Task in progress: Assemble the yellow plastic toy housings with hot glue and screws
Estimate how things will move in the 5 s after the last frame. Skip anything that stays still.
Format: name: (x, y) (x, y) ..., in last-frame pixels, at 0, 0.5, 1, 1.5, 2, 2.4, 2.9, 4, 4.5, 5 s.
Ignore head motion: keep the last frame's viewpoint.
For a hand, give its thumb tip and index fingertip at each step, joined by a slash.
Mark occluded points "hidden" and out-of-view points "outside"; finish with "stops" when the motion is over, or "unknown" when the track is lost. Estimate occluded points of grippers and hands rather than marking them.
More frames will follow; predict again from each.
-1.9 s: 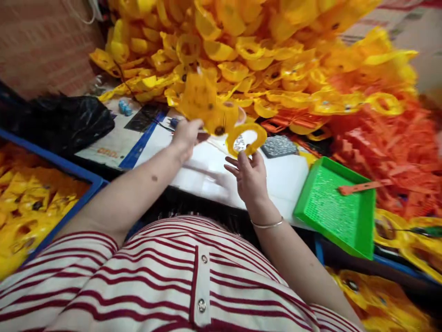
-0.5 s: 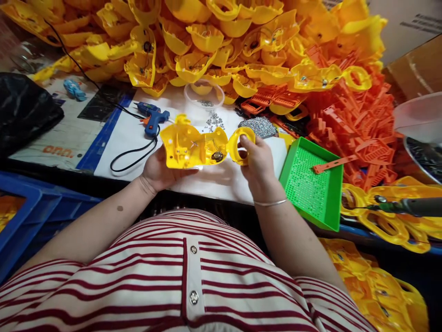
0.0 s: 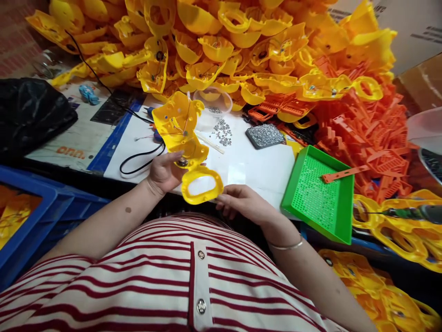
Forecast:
yellow plastic toy housing with loop handle: (188, 146) (196, 157) (198, 163) (204, 174) (203, 175) (203, 168) stops
small round wired speaker: (182, 161) (190, 169) (198, 174) (226, 178) (226, 176) (200, 174) (197, 173) stops
left hand: (188, 153)/(198, 139) (183, 136)/(205, 137) (188, 147)/(204, 142) (196, 155)/(208, 152) (193, 155)/(204, 151) (194, 155)/(206, 155) (193, 155)/(205, 154) (195, 157)/(206, 157) (193, 156)/(206, 154) (197, 161)/(204, 158)
right hand: (213, 187)/(215, 197) (205, 171)/(203, 171) (195, 172)/(195, 175) (227, 178)/(227, 172) (226, 174)/(228, 177) (202, 175)/(201, 174) (199, 174)/(196, 172) (201, 176)/(197, 172) (202, 177)/(199, 175) (202, 191)/(188, 175)

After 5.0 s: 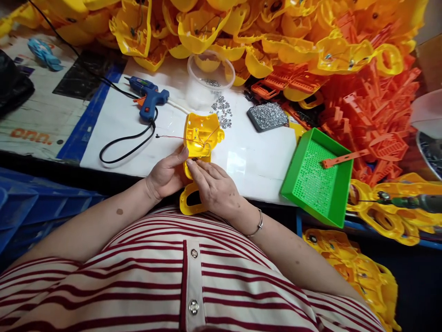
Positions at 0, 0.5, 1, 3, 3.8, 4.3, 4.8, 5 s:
yellow plastic toy housing with loop handle: (199, 153) (195, 155) (208, 155) (239, 169) (244, 167) stops
small round wired speaker: (193, 161) (193, 161) (205, 162) (236, 168) (238, 168) stops
left hand: (192, 146)/(201, 142) (184, 143)/(202, 139) (204, 141)/(212, 143) (247, 162)/(237, 156) (252, 185)/(244, 176) (252, 185)/(250, 154) (251, 183)/(256, 155) (253, 183)/(254, 152)
right hand: (199, 180)/(183, 162) (200, 180)/(198, 153) (203, 181)/(197, 159) unknown

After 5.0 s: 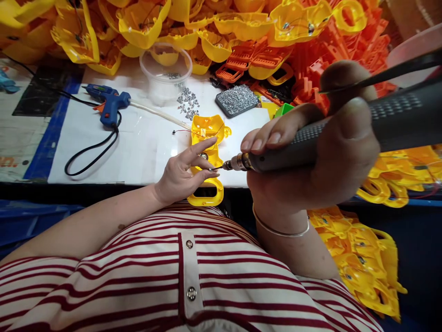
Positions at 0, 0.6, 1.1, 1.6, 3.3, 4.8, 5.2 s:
yellow plastic toy housing with loop handle: (207, 157) (205, 158) (211, 159) (215, 159) (238, 157) stops
grey electric screwdriver: (342, 134) (331, 123) (324, 109) (325, 108) hidden (404, 141) (407, 134)
small round wired speaker: (204, 157) (203, 157) (209, 159) (212, 159) (231, 158) stops
left hand: (218, 170)/(216, 139) (207, 173)/(191, 145) (209, 176)/(206, 158) (210, 177)/(209, 157) (192, 121)/(192, 121) (181, 107)/(182, 112) (182, 110)/(187, 102)

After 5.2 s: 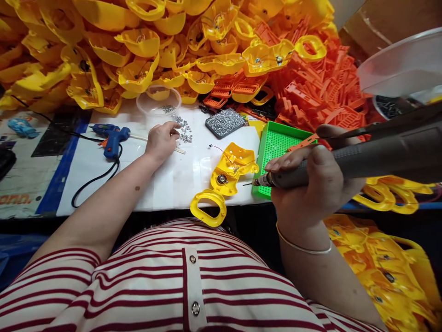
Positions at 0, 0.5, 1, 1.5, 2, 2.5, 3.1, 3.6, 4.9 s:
grey electric screwdriver: (356, 160) (359, 156) (346, 145) (339, 138) (339, 139) (344, 145) (344, 148) (323, 124) (343, 141)
left hand: (177, 136)/(181, 128) (178, 133)/(177, 124) (208, 170)/(206, 148) (211, 181)/(212, 150) (216, 183)/(216, 153) (219, 194)/(220, 172) (214, 193)/(210, 172) (213, 200)/(215, 184) (212, 200)/(212, 185)

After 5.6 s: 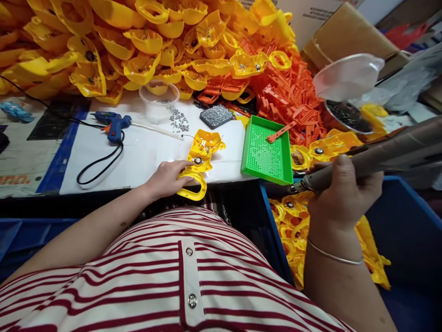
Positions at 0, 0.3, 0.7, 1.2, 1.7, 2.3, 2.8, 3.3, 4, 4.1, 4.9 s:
yellow plastic toy housing with loop handle: (200, 161) (200, 161) (197, 164) (198, 162) (201, 164) (197, 164) (194, 165) (196, 165) (198, 171) stops
grey electric screwdriver: (373, 160) (333, 129) stops
left hand: (192, 178)/(193, 163) (191, 179)/(193, 166) (191, 179)/(195, 166) (190, 180)/(191, 169) (197, 151)/(199, 150) (200, 147)/(201, 149) (195, 143)/(194, 138) (193, 145)/(197, 135) (202, 154)/(198, 124) (198, 151)/(197, 123) (195, 146)/(200, 117)

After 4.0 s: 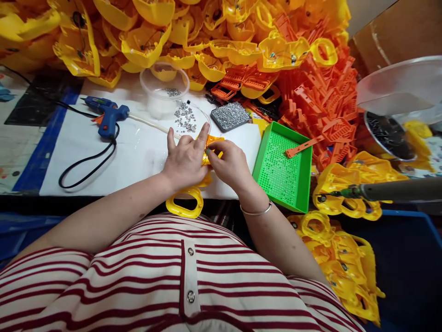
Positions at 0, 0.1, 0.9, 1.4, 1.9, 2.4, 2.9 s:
left hand: (205, 161)/(206, 124) (202, 157)/(205, 123) (199, 150)/(209, 116) (202, 150)/(212, 119) (204, 139)/(209, 109) (201, 150)/(205, 139) (201, 150)/(202, 151)

